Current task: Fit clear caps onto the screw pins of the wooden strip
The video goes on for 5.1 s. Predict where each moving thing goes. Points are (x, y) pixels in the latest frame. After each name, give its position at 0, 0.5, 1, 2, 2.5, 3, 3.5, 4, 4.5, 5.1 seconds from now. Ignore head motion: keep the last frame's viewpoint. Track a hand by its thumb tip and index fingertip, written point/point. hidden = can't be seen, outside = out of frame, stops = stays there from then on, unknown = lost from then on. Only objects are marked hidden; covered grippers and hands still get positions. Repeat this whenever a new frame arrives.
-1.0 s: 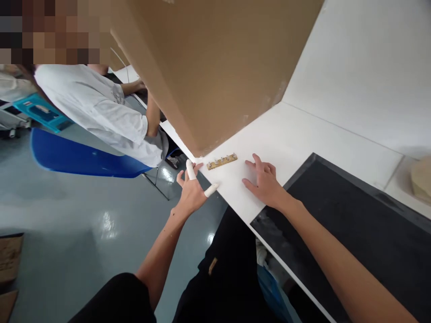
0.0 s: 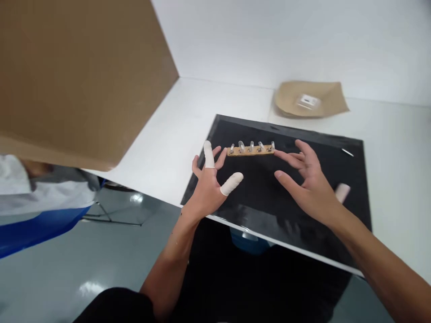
wooden strip with pins: (251, 151) (282, 175) (280, 175) (286, 164) (283, 159) stops
pink buffer stick: (341, 195) (341, 195) (341, 195) (339, 195) (402, 163) (351, 155) (350, 161) (360, 153) (332, 158) (331, 159)
clear cap on metal pin: (232, 149) (264, 168) (262, 169) (267, 155) (265, 153) stops
right hand: (275, 171)/(293, 140) (303, 201)/(316, 174) (357, 204)/(342, 190) (349, 193)/(335, 189) (389, 165)/(390, 155) (350, 154)/(351, 143) (346, 160)/(342, 150) (354, 156)/(349, 149) (334, 164)/(321, 156) (348, 155)/(347, 151)

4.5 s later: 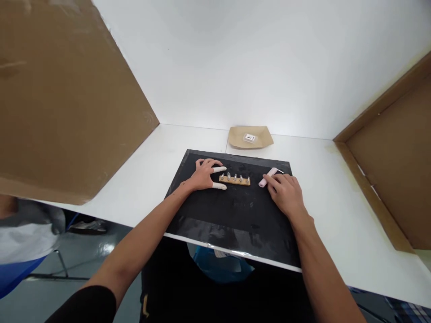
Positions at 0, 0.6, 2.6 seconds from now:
small thin white stick: (280, 171) (279, 171) (289, 169)
left hand: (225, 188)/(226, 170) (224, 184)/(224, 177) (222, 178)/(223, 179)
right hand: (270, 181)/(263, 176) (282, 174)/(284, 171) (285, 172)/(289, 171)

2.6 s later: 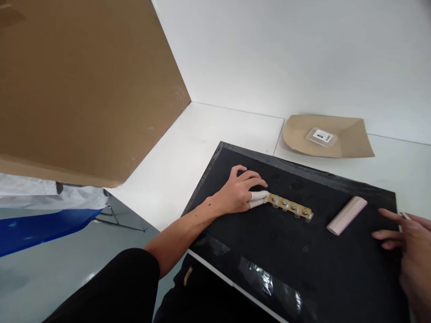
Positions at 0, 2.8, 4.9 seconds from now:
clear cap on metal pin: (269, 197) hidden (334, 321)
left hand: (265, 195)/(266, 195) outside (328, 315)/(318, 308)

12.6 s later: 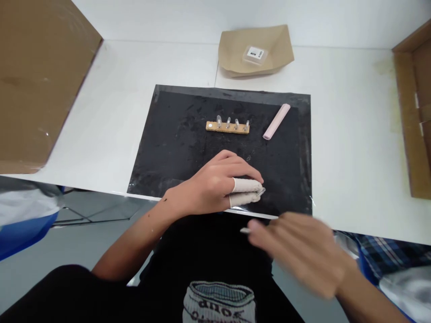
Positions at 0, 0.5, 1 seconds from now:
small thin white stick: (246, 231) (243, 234) (229, 223)
clear cap on metal pin: (262, 191) (256, 187) (248, 183)
left hand: (259, 195)/(259, 192) (253, 188)/(252, 186) (241, 182)/(243, 183)
right hand: (265, 234)/(267, 219) (260, 229)/(255, 219) (262, 206)/(248, 206)

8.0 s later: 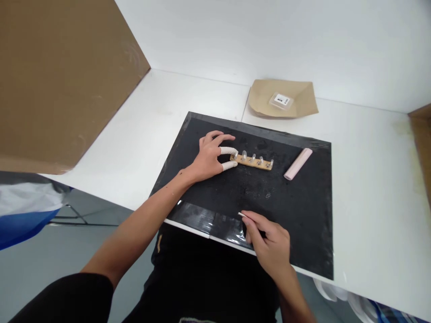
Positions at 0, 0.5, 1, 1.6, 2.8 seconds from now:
small thin white stick: (242, 215) (291, 199) (310, 170) (329, 140) (321, 141)
left hand: (234, 162)/(236, 154) (234, 161)/(234, 154) (235, 161)/(235, 154) (235, 163)/(238, 152) (244, 168)/(240, 155)
right hand: (246, 217)/(240, 214) (294, 204)/(292, 203) (303, 198)/(305, 201) (332, 138)/(337, 140) (324, 139)/(326, 136)

